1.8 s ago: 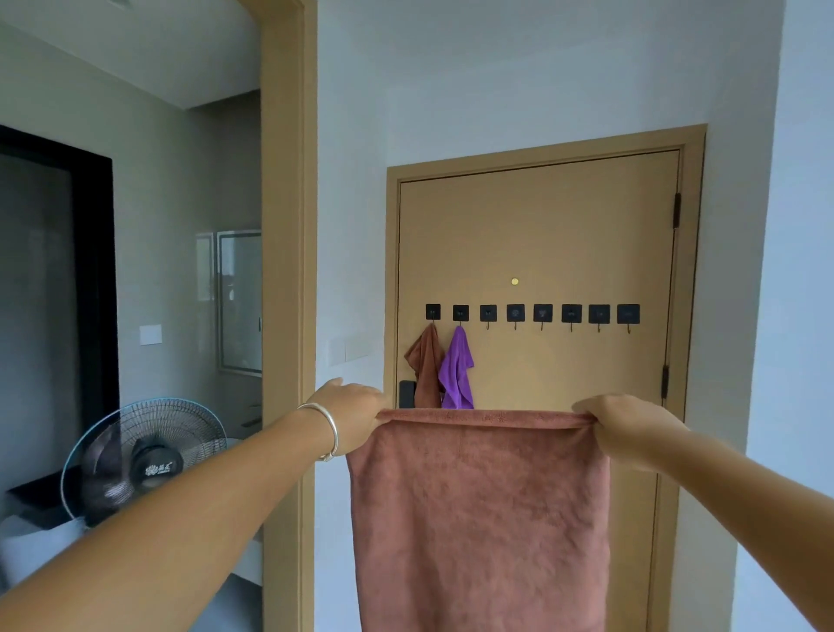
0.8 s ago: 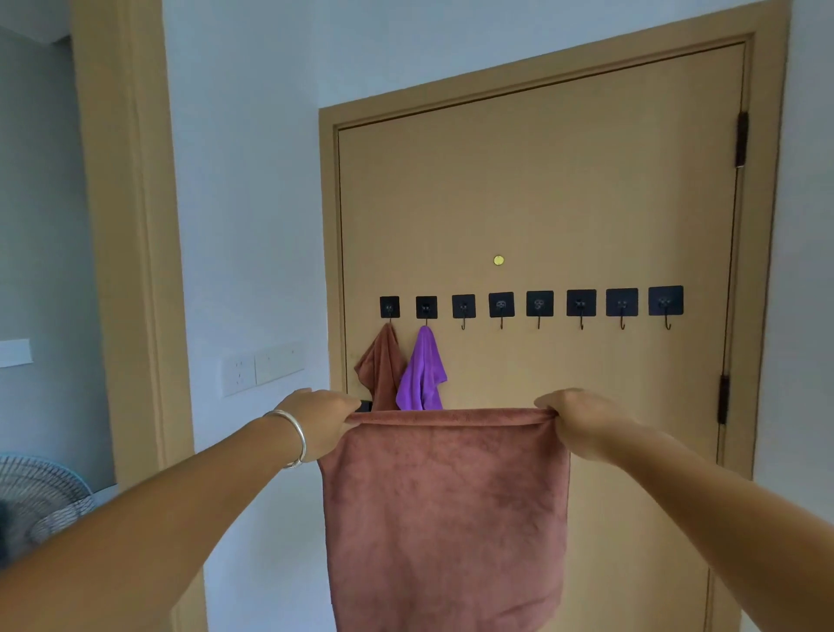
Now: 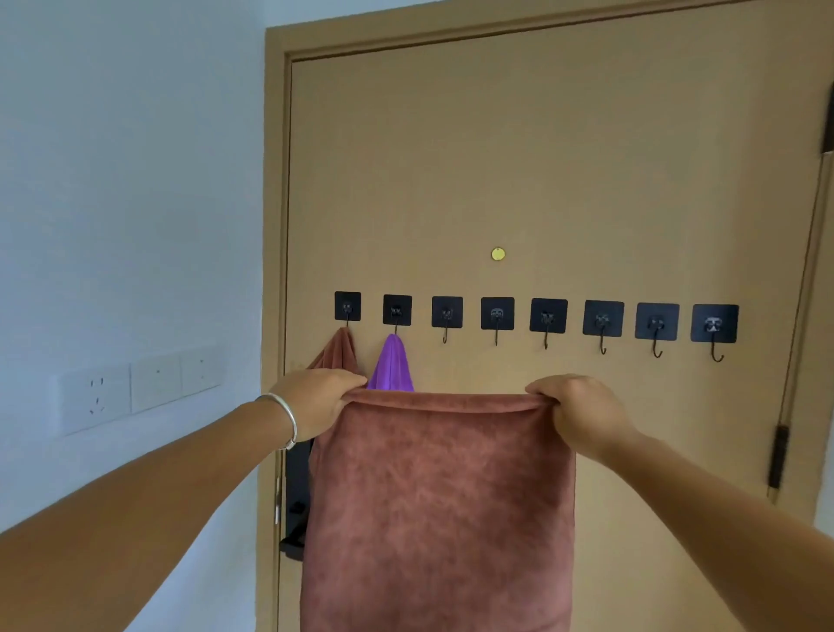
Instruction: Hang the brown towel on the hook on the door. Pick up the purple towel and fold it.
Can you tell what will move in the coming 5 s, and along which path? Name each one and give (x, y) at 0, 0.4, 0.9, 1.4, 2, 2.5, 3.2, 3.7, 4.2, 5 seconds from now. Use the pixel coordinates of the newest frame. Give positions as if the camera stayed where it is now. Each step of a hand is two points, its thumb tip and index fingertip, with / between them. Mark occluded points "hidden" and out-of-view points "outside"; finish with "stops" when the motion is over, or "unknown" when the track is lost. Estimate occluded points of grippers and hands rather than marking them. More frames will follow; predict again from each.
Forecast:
brown towel: (440, 511) (402, 413) (430, 404) (439, 401) (443, 381) (441, 351) hidden hidden hidden hidden
left hand: (352, 390)/(359, 394) (347, 347)/(370, 344) (403, 334)/(395, 332) (412, 342)/(421, 343) (429, 328)/(436, 328) (552, 338)/(564, 303) (753, 388)/(779, 342) outside unknown
right hand: (568, 405)/(532, 411) (516, 367)/(465, 350) (494, 349)/(461, 333) (477, 362)/(475, 349) (500, 361)/(492, 364) (633, 358)/(640, 329) outside outside unknown

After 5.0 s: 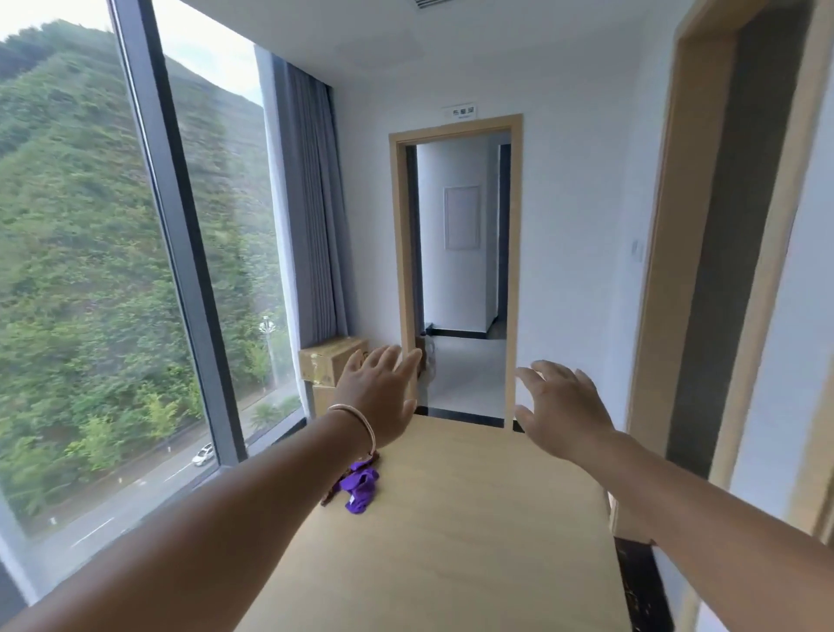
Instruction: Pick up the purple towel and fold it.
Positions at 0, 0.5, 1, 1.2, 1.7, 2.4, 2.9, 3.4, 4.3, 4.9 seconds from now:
left hand: (417, 395)/(417, 342) (462, 362)/(463, 320) (455, 350)/(451, 321) (474, 383)/(468, 354) (533, 366)/(522, 343) (513, 343)/(504, 325) (496, 317)/(489, 302) (497, 301)/(489, 290) (441, 297)/(430, 288) (395, 320)/(379, 316)
right hand: (517, 399)/(516, 365) (552, 370)/(554, 343) (503, 373)/(510, 351) (504, 400)/(512, 380) (562, 376)/(568, 361) (533, 344)/(536, 334) (510, 320)/(512, 312) (509, 301)/(509, 295) (454, 293)/(450, 288) (399, 314)/(390, 310)

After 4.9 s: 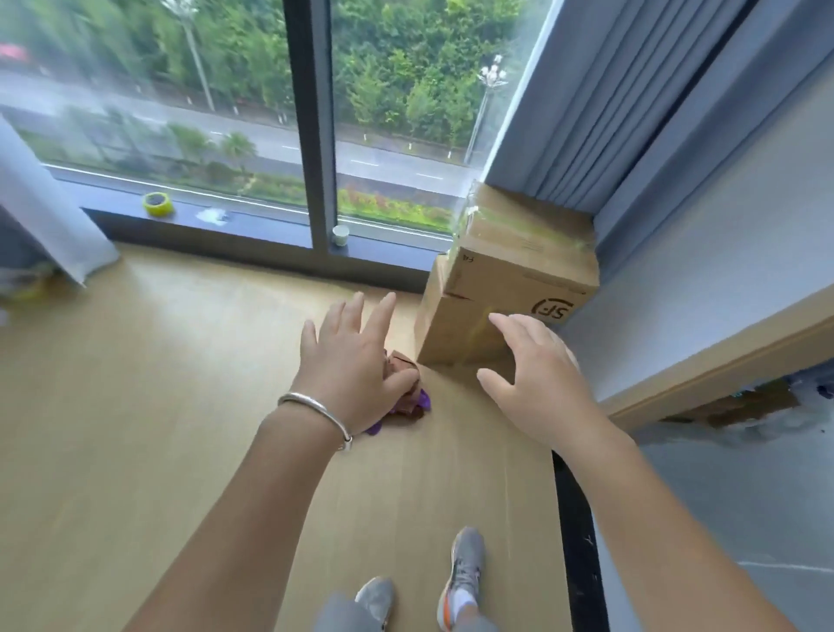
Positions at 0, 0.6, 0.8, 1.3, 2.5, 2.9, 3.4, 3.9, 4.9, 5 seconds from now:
purple towel: (329, 412) (329, 412) (329, 412) (329, 412) (313, 423) (186, 433) (165, 534) (165, 534) (180, 545) (182, 544)
left hand: (415, 362)/(389, 287) (367, 346)/(341, 307) (352, 382)/(327, 354) (323, 439)/(305, 422) (259, 430)/(260, 426) (116, 462)/(108, 452) (223, 535)/(194, 523) (236, 609)/(200, 600) (222, 607)/(211, 591) (228, 611)/(222, 598)
right hand: (481, 365)/(491, 309) (422, 343)/(411, 307) (405, 366)/(393, 337) (353, 420)/(339, 403) (288, 401)/(288, 404) (170, 409)/(181, 413) (236, 455)/(216, 460) (260, 516)/(225, 517) (249, 536)/(240, 543) (251, 527)/(248, 535)

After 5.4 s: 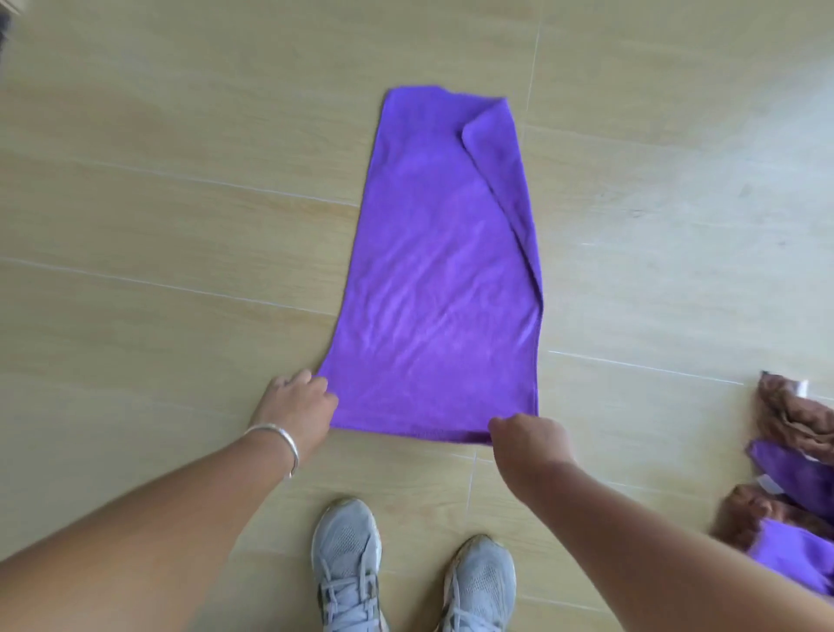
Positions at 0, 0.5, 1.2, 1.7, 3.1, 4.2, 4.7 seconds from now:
purple towel: (437, 274) (450, 222) hidden (475, 218) (447, 315) (454, 273) (453, 278)
left hand: (316, 402)/(326, 399) (122, 90)/(198, 108) unknown
right hand: (513, 433)/(498, 431) (816, 141)/(718, 143) unknown

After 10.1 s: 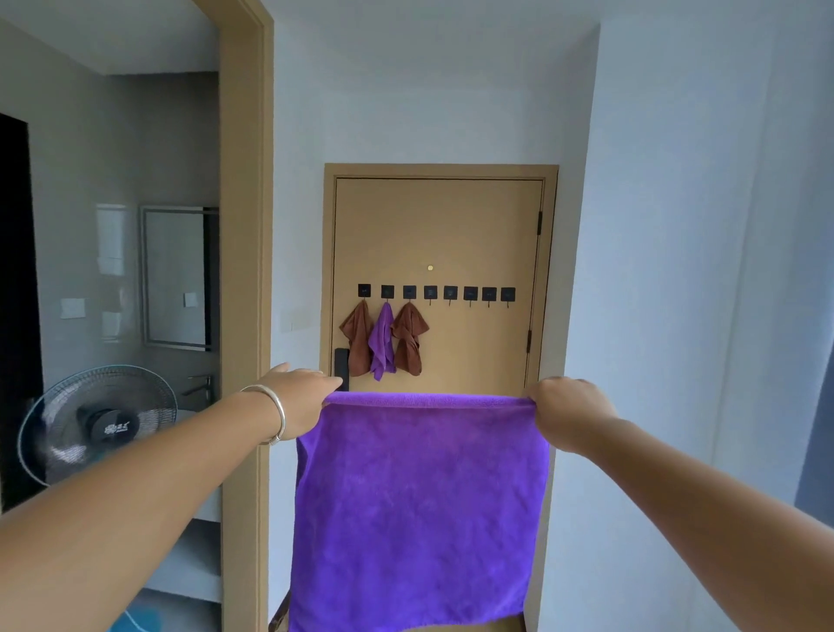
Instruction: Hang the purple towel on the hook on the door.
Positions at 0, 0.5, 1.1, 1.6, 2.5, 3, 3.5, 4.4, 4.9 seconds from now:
purple towel: (420, 511) (446, 432) (435, 400) (408, 375) (425, 353) (424, 338) (421, 328) (427, 336) (427, 337)
left hand: (308, 390)/(323, 404) (358, 353)/(368, 362) (376, 343)/(382, 349) (366, 333)/(369, 334) (388, 322)/(398, 311) (394, 312)/(405, 311) (401, 301)/(418, 295) (423, 326)/(428, 317) (419, 331)/(422, 319)
right hand: (555, 399)/(537, 410) (530, 352)/(518, 361) (499, 345)/(490, 352) (465, 334)/(460, 341) (468, 320)/(462, 324) (464, 310)/(453, 312) (457, 301)/(446, 301) (438, 324)/(436, 314) (439, 333)/(437, 324)

